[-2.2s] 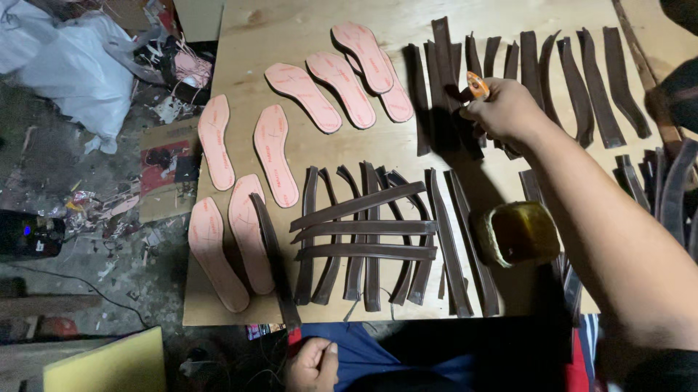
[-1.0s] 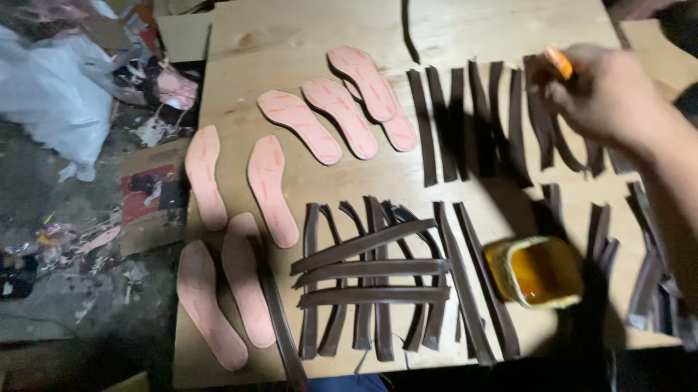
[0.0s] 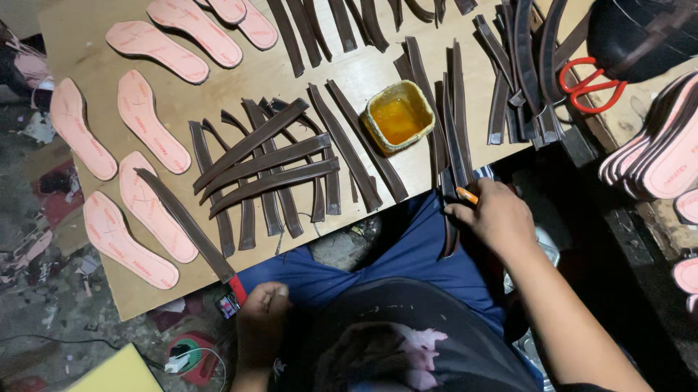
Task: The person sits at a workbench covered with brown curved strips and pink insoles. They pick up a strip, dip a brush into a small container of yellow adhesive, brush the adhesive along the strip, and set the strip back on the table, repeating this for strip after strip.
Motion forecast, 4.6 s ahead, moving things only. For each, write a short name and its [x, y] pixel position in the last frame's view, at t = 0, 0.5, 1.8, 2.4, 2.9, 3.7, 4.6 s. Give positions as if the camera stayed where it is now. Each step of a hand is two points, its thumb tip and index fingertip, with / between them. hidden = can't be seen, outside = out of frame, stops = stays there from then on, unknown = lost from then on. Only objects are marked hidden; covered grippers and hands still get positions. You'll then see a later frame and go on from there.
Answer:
orange-handled glue brush: [467, 196] [476, 239] [436, 244] [458, 194] [435, 166] [421, 158] outside
brown curved strip: [449, 152] [429, 133] [241, 216] [235, 186] [316, 200] [314, 186] outside
left hand: [283, 289]/[286, 292] [373, 286]/[376, 259] [309, 219]/[313, 211] [244, 193]/[251, 172] [311, 206]/[329, 190] [305, 198]/[318, 185] [225, 240]/[236, 225]
right hand: [456, 209]/[479, 197] [441, 245]/[446, 226] [423, 255]/[420, 248] [440, 200]/[434, 184] [405, 181]/[406, 162] [379, 173]/[374, 159] outside

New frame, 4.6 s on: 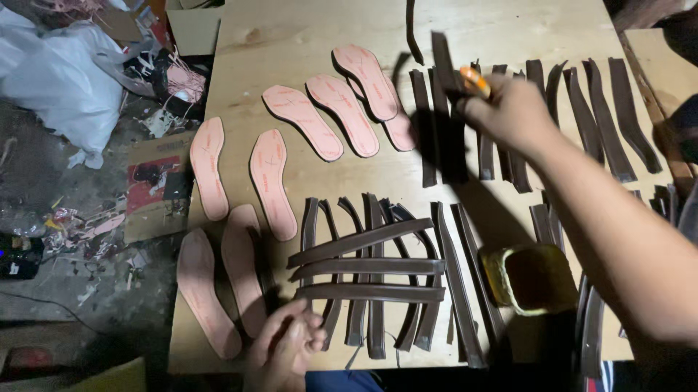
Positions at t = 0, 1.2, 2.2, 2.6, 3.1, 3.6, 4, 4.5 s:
orange-handled glue brush: [473, 81] [603, 343] [578, 286] [600, 304] outside outside outside [568, 377]
brown curved strip: outside outside outside outside outside outside [347, 386] [398, 347]
left hand: [290, 319]/[304, 302] [338, 367]/[348, 356] [407, 381]/[411, 370] [393, 369]/[392, 354] [432, 366]/[433, 356] [429, 366]/[427, 353] [367, 330]/[361, 300] [378, 328]/[394, 326]
right hand: [463, 107]/[473, 97] [572, 347]/[589, 354] [561, 293]/[569, 273] [577, 309]/[588, 291] outside outside outside [555, 388]/[544, 358]

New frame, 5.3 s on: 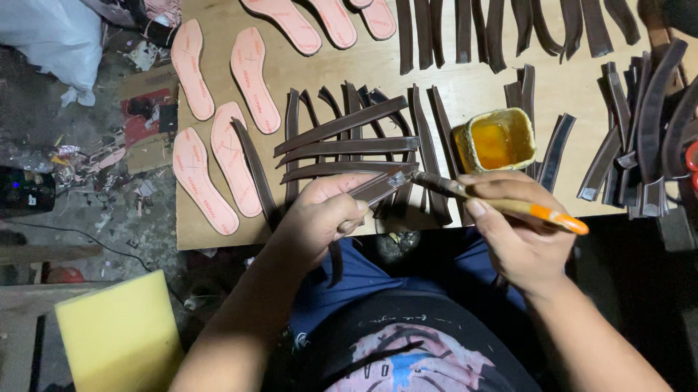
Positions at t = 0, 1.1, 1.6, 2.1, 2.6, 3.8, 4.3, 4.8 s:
orange-handled glue brush: [502, 204] [469, 25] [531, 100] [593, 173] [584, 217] [532, 173] [511, 244] [486, 240]
brown curved strip: [371, 193] outside outside stops
brown curved strip: [554, 152] [554, 152] [554, 152] [554, 152] [588, 172] [293, 245] [297, 234] [295, 235]
left hand: [362, 208]/[392, 183] [302, 186]/[319, 173] [286, 191]/[307, 192] unknown
right hand: [472, 212]/[477, 198] [443, 56]/[447, 72] outside [570, 176]/[577, 164] [554, 218]/[569, 222] [523, 180]/[526, 168] [475, 250]/[490, 236] [462, 247]/[470, 235]

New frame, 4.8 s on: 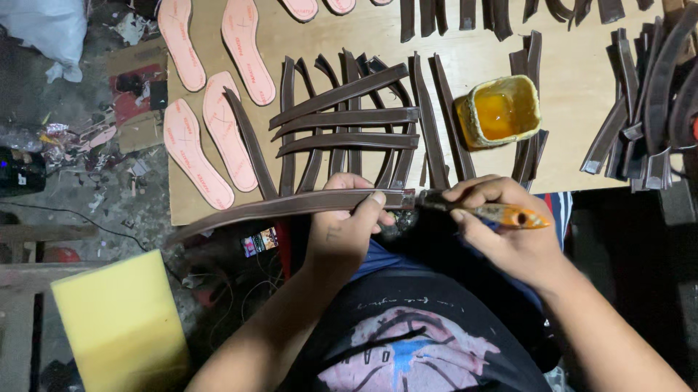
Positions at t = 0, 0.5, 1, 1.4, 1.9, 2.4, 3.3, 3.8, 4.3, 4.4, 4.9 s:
orange-handled glue brush: [487, 211] [525, 171] [499, 168] [504, 212] [496, 165] [410, 211] outside outside outside [592, 82] [516, 189]
brown curved strip: [292, 204] [290, 160] [376, 184] [373, 170] [384, 179] [341, 150] outside outside outside hidden hidden
left hand: [381, 199]/[377, 190] [290, 135]/[301, 121] [382, 187]/[405, 180] [375, 173]/[401, 165] [388, 186]/[401, 179] [305, 96]/[320, 88] [187, 182]/[183, 180] unknown
right hand: [463, 220]/[472, 206] [521, 178]/[511, 160] [466, 181]/[480, 159] [450, 201]/[469, 189] [452, 160]/[461, 149] [393, 226]/[396, 208] outside outside [563, 20]/[568, 15] [560, 100]/[572, 92] [503, 194]/[524, 199]

